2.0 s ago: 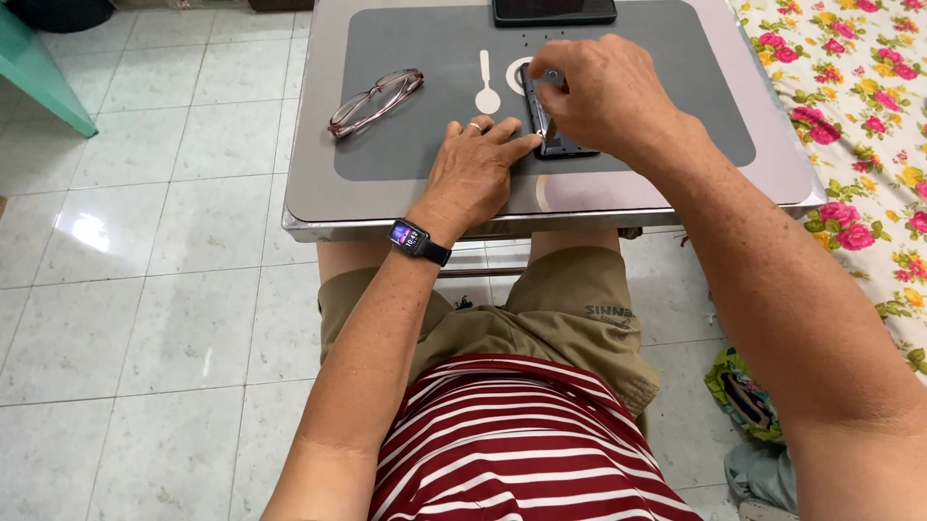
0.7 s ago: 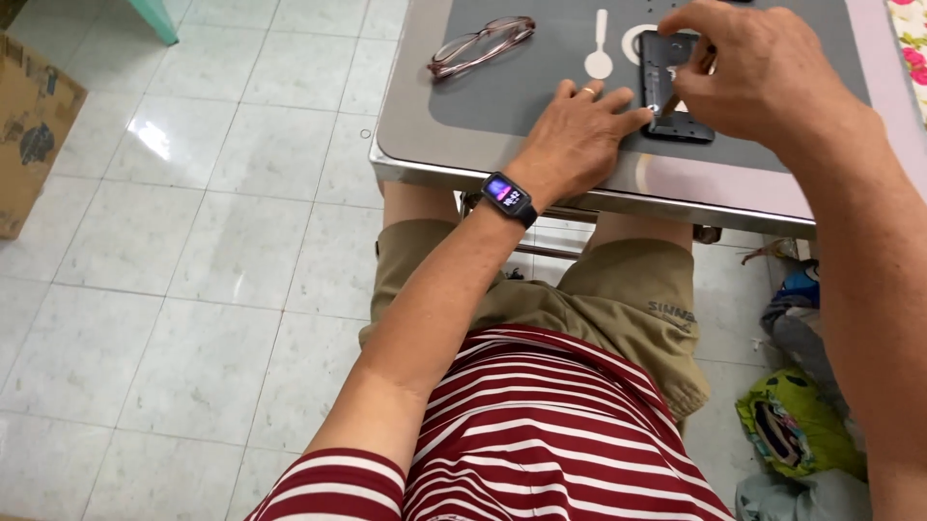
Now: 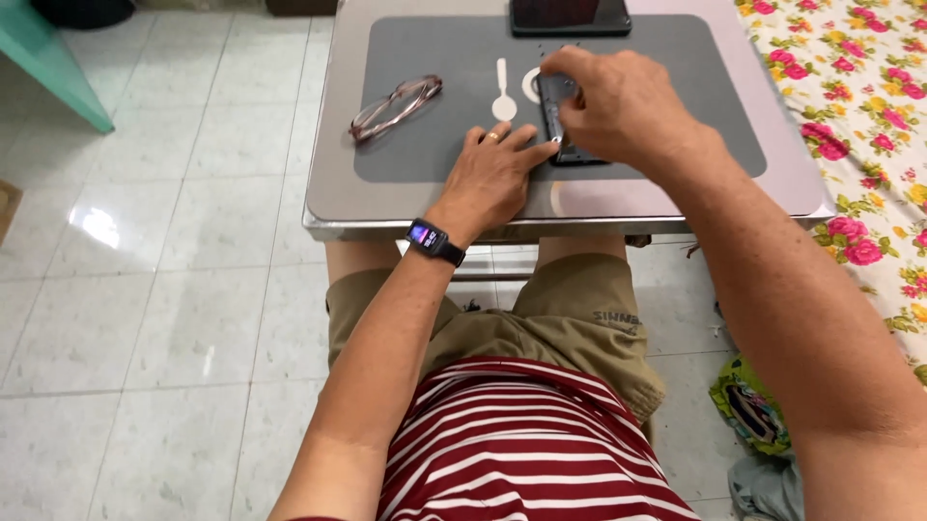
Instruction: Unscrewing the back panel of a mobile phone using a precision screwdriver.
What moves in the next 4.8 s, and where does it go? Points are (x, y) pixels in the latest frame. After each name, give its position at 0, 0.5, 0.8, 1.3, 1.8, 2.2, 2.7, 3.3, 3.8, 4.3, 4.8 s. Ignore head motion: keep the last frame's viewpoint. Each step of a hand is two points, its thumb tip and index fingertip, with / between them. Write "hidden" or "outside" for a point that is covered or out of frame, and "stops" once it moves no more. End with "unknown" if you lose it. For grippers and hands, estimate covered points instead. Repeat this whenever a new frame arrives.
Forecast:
gold precision screwdriver: (571, 107) (562, 122) (560, 123) hidden hidden hidden hidden (559, 121) stops
right hand: (571, 97)/(551, 71) (559, 107)/(553, 92) (559, 106)/(551, 90) (566, 116)/(534, 92) (568, 113)/(546, 84) (562, 111)/(546, 85) (564, 115)/(546, 81) (561, 105)/(547, 78) (557, 111)/(548, 78) (561, 107)/(544, 77) (570, 116)/(539, 87)

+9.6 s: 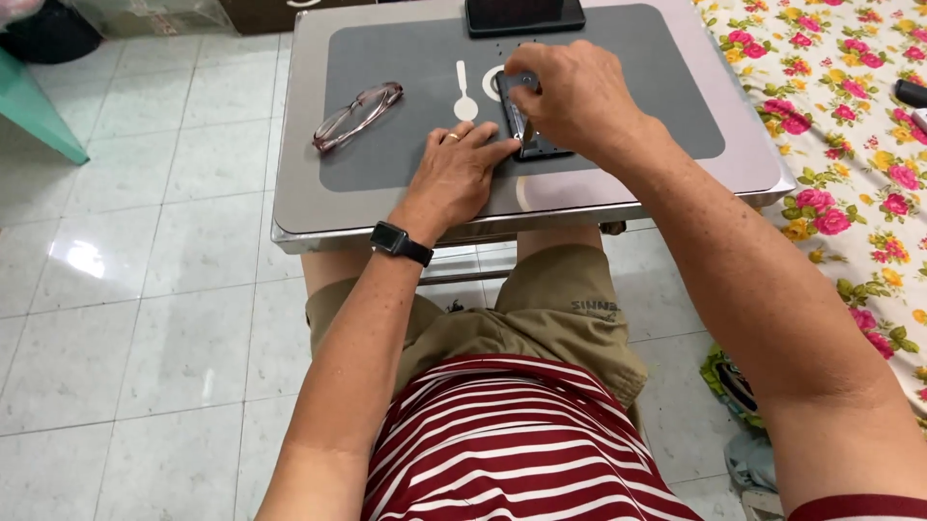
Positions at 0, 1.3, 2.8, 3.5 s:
gold precision screwdriver: (529, 113) (530, 116) (580, 32) (555, 46)
left hand: (485, 159)/(518, 146) (488, 158)/(520, 148) (468, 185)/(462, 189) (486, 82)/(480, 92)
right hand: (527, 86)/(514, 71) (539, 97)/(510, 64) (583, 24)/(591, 35) (554, 35)/(551, 13)

